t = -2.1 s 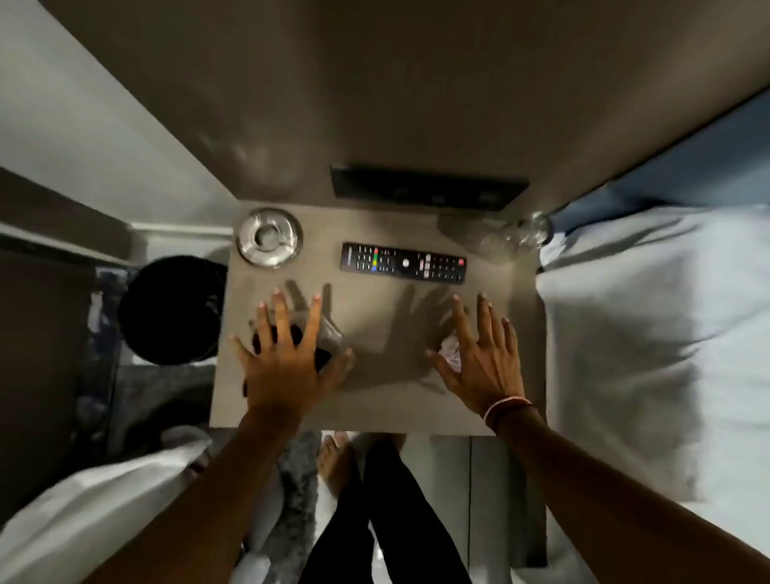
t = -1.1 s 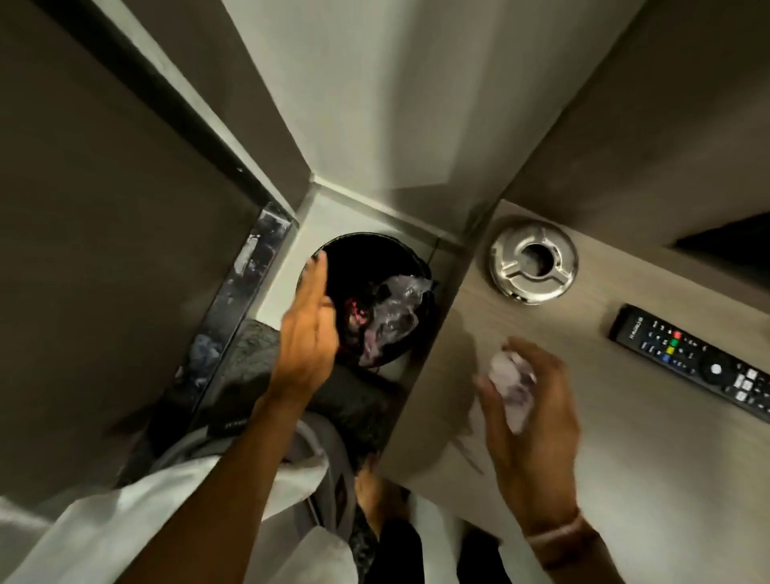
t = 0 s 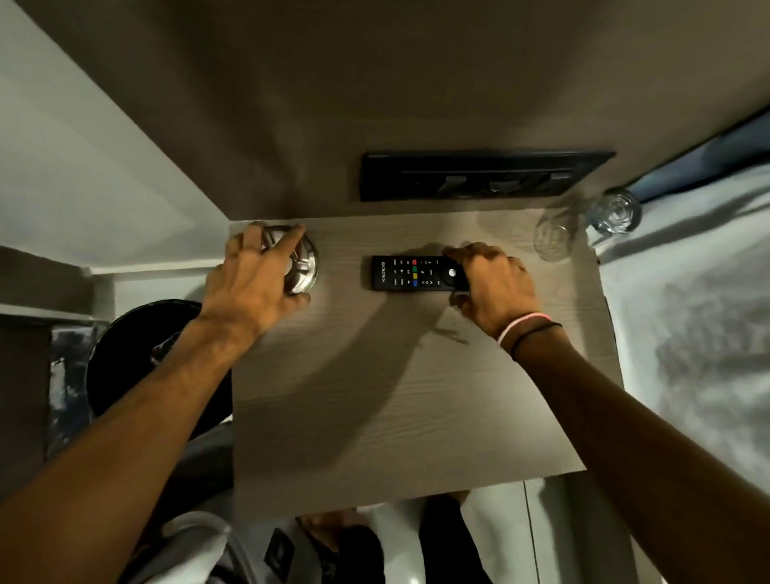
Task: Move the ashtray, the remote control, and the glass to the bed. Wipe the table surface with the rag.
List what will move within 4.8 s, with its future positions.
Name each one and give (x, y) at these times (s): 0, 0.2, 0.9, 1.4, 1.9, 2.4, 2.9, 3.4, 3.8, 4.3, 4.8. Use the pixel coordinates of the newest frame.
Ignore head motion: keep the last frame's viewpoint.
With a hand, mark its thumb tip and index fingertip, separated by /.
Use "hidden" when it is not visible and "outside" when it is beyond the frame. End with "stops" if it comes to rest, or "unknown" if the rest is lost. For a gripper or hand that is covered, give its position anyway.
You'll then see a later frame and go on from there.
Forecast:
round steel ashtray: (286, 259) (301, 273) outside outside outside outside outside outside hidden hidden hidden
black remote control: (436, 273) (443, 292) outside outside outside outside outside hidden hidden hidden hidden
clear drinking glass: (587, 223) (587, 223) (587, 223) (587, 223) (587, 223) outside outside outside hidden hidden hidden
left hand: (310, 300)/(296, 224) (327, 319)/(312, 234) outside outside (623, 286)/(623, 179) (672, 295)/(660, 176) outside (711, 437)/(670, 305) unknown
right hand: (456, 294)/(448, 245) (454, 312)/(463, 277) outside outside (637, 257)/(679, 183) (758, 230)/outside outside outside unknown

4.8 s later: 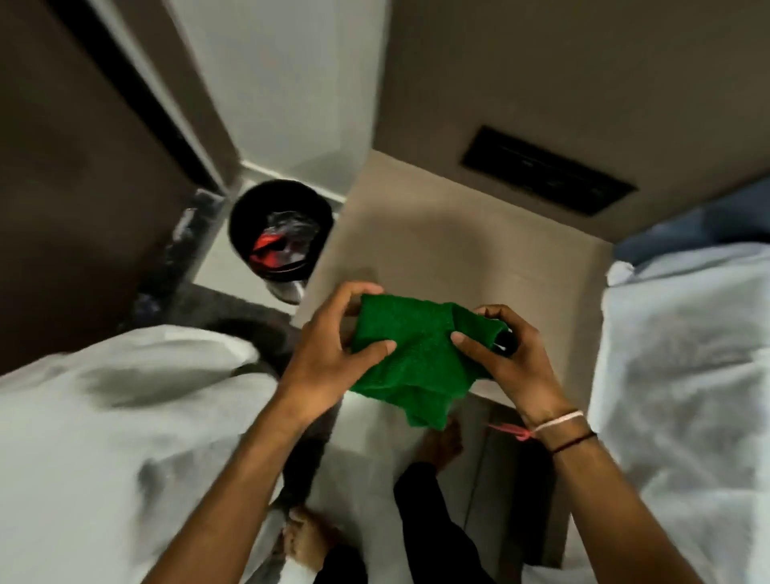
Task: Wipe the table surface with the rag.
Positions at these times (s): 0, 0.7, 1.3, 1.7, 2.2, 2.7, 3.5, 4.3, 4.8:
green rag: (421, 353) (550, 358) (519, 235) (398, 194) (356, 273) (507, 275) (387, 221) stops
left hand: (391, 347)/(381, 297) (454, 318)/(454, 285) (367, 226)/(358, 190) (321, 221)/(304, 180) (333, 264)/(312, 224) (396, 271)/(374, 229) (364, 248)/(349, 205) outside outside
right hand: (455, 338)/(468, 323) (519, 349)/(560, 347) (491, 219)/(527, 212) (358, 197)/(398, 172) (309, 311)/(335, 267) (468, 292)/(506, 258) (384, 272)/(410, 234) outside outside

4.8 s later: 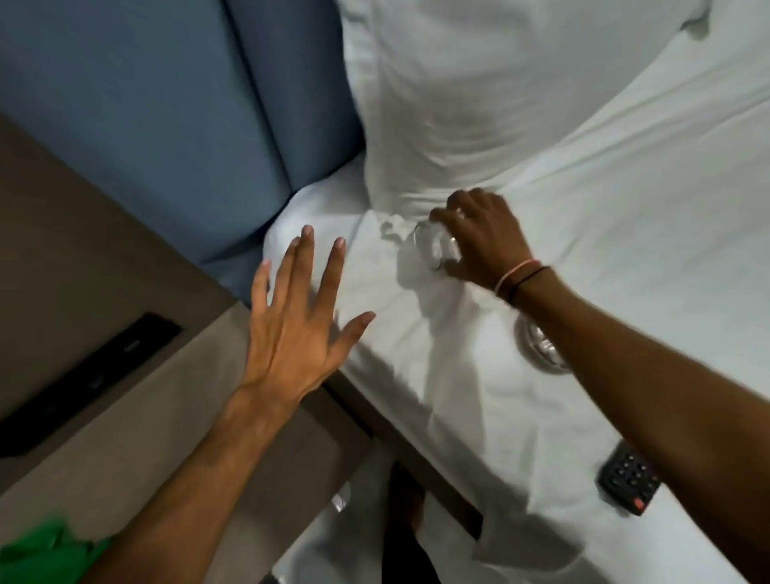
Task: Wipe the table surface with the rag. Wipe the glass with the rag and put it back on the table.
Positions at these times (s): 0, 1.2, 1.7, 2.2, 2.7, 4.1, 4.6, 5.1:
round steel ashtray: (545, 341) (545, 341) (545, 341) (545, 341) (545, 341) (545, 341) (545, 341) (554, 316)
clear drinking glass: (445, 241) outside (111, 553) (100, 509) (106, 492) (212, 339) (208, 331) (208, 331)
green rag: (48, 556) (1, 574) (24, 574) outside (61, 583) (98, 532) (240, 436) (376, 343)
left hand: (367, 307)/(335, 244) outside outside outside outside outside/(86, 528) unknown
right hand: (452, 259)/(444, 221) (18, 570)/(66, 550) (71, 527)/(118, 502) (125, 479)/(91, 507) (131, 455)/(91, 483) (213, 332)/(191, 352) (227, 340)/(200, 363) (513, 308)/(561, 288)

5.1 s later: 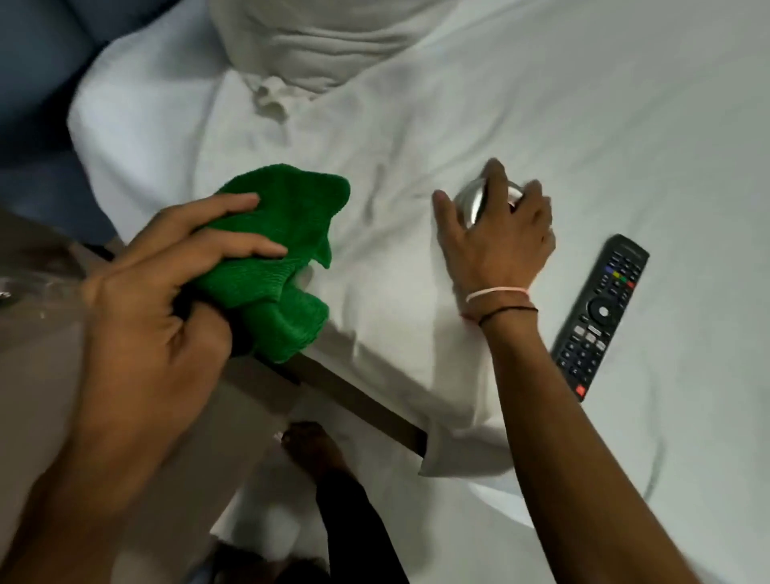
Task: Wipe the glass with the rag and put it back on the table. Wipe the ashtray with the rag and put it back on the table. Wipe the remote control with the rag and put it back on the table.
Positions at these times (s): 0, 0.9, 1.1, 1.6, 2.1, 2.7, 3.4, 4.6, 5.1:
round steel ashtray: (491, 205) outside outside outside outside outside outside hidden outside
black remote control: (599, 317) hidden hidden hidden hidden hidden hidden (592, 306) (272, 453)
green rag: (267, 256) outside outside outside outside outside outside (506, 281) (217, 313)
left hand: (198, 298)/(250, 242) outside outside outside outside outside outside (448, 341)/(512, 283) (154, 410)/(204, 308)
right hand: (445, 197)/(497, 168) outside outside outside outside outside outside (576, 315)/(642, 273) (281, 348)/(213, 352)

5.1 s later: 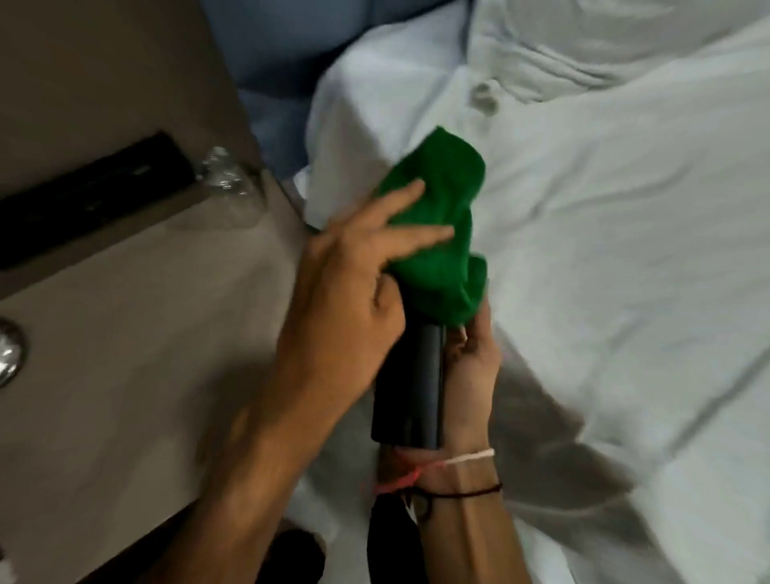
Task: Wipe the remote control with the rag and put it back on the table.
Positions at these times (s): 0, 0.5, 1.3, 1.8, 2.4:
black remote control: (411, 367) (136, 287) (124, 266) (121, 262) outside
green rag: (436, 226) outside (52, 352) outside outside
left hand: (356, 285)/(425, 221) outside outside/(88, 364) outside outside
right hand: (459, 278)/(425, 254) (134, 257)/(120, 268) (156, 272)/(112, 299) (153, 262)/(151, 264) outside

